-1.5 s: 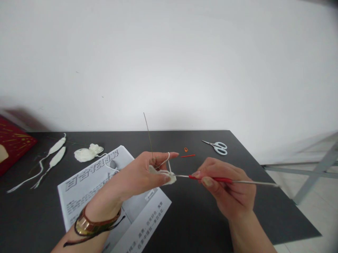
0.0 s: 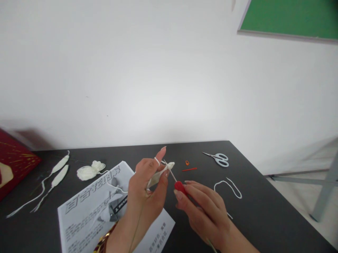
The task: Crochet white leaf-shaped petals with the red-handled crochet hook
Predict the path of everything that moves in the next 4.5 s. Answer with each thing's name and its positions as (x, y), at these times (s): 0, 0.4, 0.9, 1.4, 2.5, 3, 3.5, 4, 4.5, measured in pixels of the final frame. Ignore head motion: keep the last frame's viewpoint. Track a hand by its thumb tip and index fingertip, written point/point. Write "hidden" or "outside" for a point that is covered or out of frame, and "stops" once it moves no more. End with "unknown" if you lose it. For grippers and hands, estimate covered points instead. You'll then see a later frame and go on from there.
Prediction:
red-handled crochet hook: (189, 200) (207, 202) (221, 184) (198, 167) (208, 182) (215, 181) (218, 186) (204, 172) (194, 169)
white crocheted petal with wire and working yarn: (161, 173) (162, 174) (168, 189) (169, 175) (168, 176) (164, 187) (164, 200) (167, 192) (174, 184)
left hand: (171, 170)/(171, 168) (171, 172)/(174, 162) (177, 189)/(180, 171) (177, 174)/(175, 158) (172, 174)/(172, 154) (167, 190)/(174, 168) (165, 204)/(175, 182) (174, 195)/(181, 182) (176, 184)/(182, 169)
right hand: (184, 203)/(177, 195) (199, 199)/(191, 192) (217, 180)/(209, 182) (199, 160)/(193, 163) (203, 182)/(198, 177) (215, 180)/(207, 179) (219, 186)/(210, 187) (204, 165)/(199, 171) (194, 162)/(189, 167)

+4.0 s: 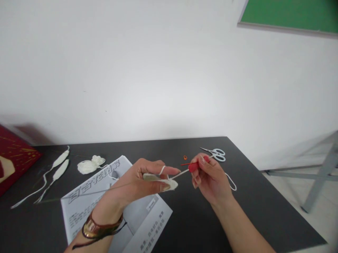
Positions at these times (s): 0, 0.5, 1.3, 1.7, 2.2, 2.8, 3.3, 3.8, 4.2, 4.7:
red-handled crochet hook: (199, 164) (190, 162) (186, 171) (189, 170) (192, 164) (190, 161) (190, 161) (192, 161) (191, 180) (199, 170)
white crocheted petal with wire and working yarn: (164, 182) (171, 175) (175, 192) (174, 189) (172, 168) (166, 166) (165, 165) (165, 165) (164, 162) (161, 167)
left hand: (171, 185)/(177, 174) (173, 175)/(179, 162) (164, 198)/(164, 191) (154, 164)/(155, 179) (176, 170)/(173, 143) (173, 162)/(159, 139) (172, 162)/(150, 140) (173, 164)/(150, 140) (171, 161)/(160, 139) (167, 167)/(166, 142)
right hand: (199, 158)/(195, 163) (190, 155)/(185, 160) (184, 163)/(184, 171) (187, 161)/(187, 168) (191, 156)/(187, 162) (190, 155)/(185, 158) (191, 155)/(185, 156) (192, 156)/(186, 158) (184, 176)/(180, 170) (195, 169)/(190, 166)

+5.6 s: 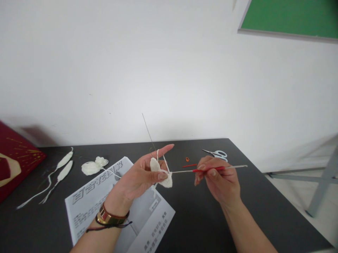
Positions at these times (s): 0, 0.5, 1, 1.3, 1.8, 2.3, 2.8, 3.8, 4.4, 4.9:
red-handled crochet hook: (210, 169) (211, 175) (209, 174) (211, 174) (210, 175) (209, 177) (208, 176) (194, 162) (196, 160) (198, 161)
white crocheted petal with wire and working yarn: (162, 174) (162, 184) (162, 186) (164, 183) (163, 186) (162, 190) (162, 194) (169, 166) stops
left hand: (168, 175)/(172, 146) (169, 189)/(179, 159) (169, 192)/(179, 159) (173, 188)/(178, 154) (174, 193)/(179, 153) (171, 201)/(184, 161) (170, 205)/(186, 166) (177, 167)/(170, 143) stops
right hand: (210, 171)/(205, 169) (212, 177)/(205, 177) (208, 174)/(203, 175) (211, 174)/(206, 173) (211, 177)/(204, 177) (210, 180)/(203, 181) (207, 174)/(202, 177) (194, 156)/(188, 160) (197, 154)/(191, 157) (196, 158)/(191, 159)

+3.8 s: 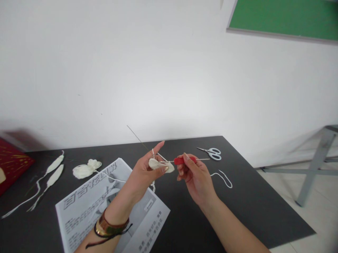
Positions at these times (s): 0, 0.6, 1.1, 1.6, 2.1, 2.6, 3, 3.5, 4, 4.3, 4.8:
white crocheted petal with wire and working yarn: (161, 166) (162, 166) (162, 165) (159, 170) (160, 178) (163, 170) (163, 171) (164, 170) (165, 169) (164, 169) (163, 171)
left hand: (168, 166)/(163, 143) (169, 165)/(163, 143) (169, 164)/(162, 144) (165, 168)/(167, 148) (168, 175)/(169, 151) (165, 162)/(159, 145) (165, 164)/(158, 147) (167, 163)/(161, 144) (173, 165)/(160, 142) (173, 165)/(161, 141) (171, 170)/(164, 142)
right hand: (185, 154)/(180, 159) (188, 152)/(183, 155) (187, 156)/(182, 157) (186, 161)/(182, 162) (190, 158)/(186, 164) (179, 162)/(179, 158) (174, 166)/(177, 162) (175, 166)/(179, 162) (177, 166)/(183, 161) (186, 159)/(182, 159) (189, 157)/(187, 159)

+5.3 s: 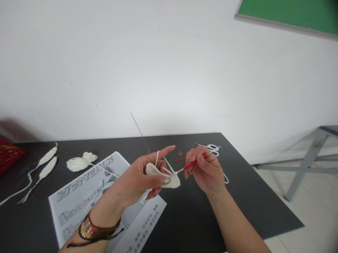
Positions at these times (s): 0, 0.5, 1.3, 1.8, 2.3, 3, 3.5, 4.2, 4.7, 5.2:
red-handled crochet hook: (196, 161) (200, 162) (206, 170) (189, 179) (189, 177) (179, 184) (195, 179) (208, 163) (200, 155) (194, 177)
white crocheted petal with wire and working yarn: (164, 178) (163, 180) (161, 175) (156, 158) (154, 158) (154, 157) (156, 159) (160, 174) (160, 166) (158, 161)
left hand: (172, 177)/(173, 148) (171, 181)/(175, 152) (168, 177)/(171, 151) (164, 154)/(155, 134) (161, 154)/(145, 129) (161, 152)/(144, 130) (163, 157)/(155, 131) (167, 174)/(172, 151) (167, 164)/(166, 139) (167, 156)/(155, 133)
right hand: (198, 155)/(196, 161) (203, 157)/(199, 163) (200, 170)/(196, 171) (180, 178)/(177, 170) (184, 176)/(180, 169) (173, 181)/(168, 177) (188, 177)/(182, 172) (209, 158)/(203, 161) (201, 150)/(196, 155) (189, 176)/(183, 171)

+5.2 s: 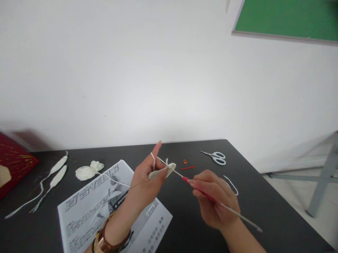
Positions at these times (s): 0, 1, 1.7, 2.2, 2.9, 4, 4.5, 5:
red-handled crochet hook: (201, 190) (180, 200) (194, 178) (192, 194) (187, 199) (199, 177) (184, 196) (211, 188)
white crocheted petal with wire and working yarn: (163, 171) (159, 169) (157, 174) (159, 173) (158, 169) (165, 174) (163, 170) (167, 182)
left hand: (172, 167)/(160, 143) (154, 160)/(142, 142) (152, 164)/(132, 142) (156, 164)/(142, 144) (154, 160)/(140, 141) (167, 166)/(141, 141) (165, 166)/(142, 141) (171, 176)/(160, 145)
right hand: (195, 190)/(189, 184) (175, 199)/(170, 198) (193, 182)/(187, 178) (188, 193)/(180, 189) (186, 199)/(176, 193) (198, 180)/(191, 177) (183, 204)/(175, 195) (205, 189)/(198, 185)

